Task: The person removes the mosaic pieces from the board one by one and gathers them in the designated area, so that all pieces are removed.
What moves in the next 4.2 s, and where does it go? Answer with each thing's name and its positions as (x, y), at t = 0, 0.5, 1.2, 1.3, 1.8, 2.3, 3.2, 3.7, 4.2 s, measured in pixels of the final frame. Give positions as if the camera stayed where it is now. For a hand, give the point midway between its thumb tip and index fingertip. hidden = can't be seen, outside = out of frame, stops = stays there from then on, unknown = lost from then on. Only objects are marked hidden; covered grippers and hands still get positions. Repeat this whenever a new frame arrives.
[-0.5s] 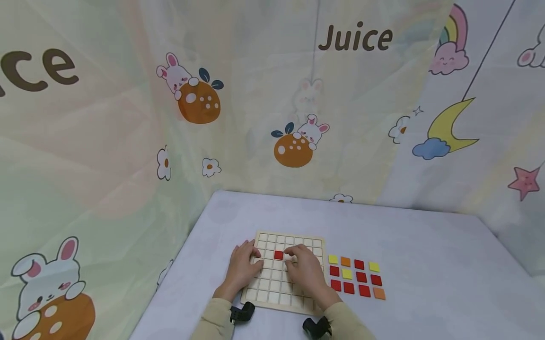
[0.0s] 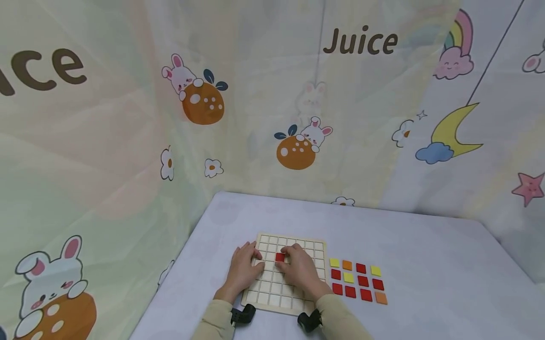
red square mosaic tile: (280, 257) (280, 257) (281, 257) (283, 257) (302, 252) (322, 253) (334, 250) stops
right hand: (280, 259) (282, 260) (283, 258) (285, 257) (304, 253) (326, 253) (338, 253) (340, 253) (325, 265)

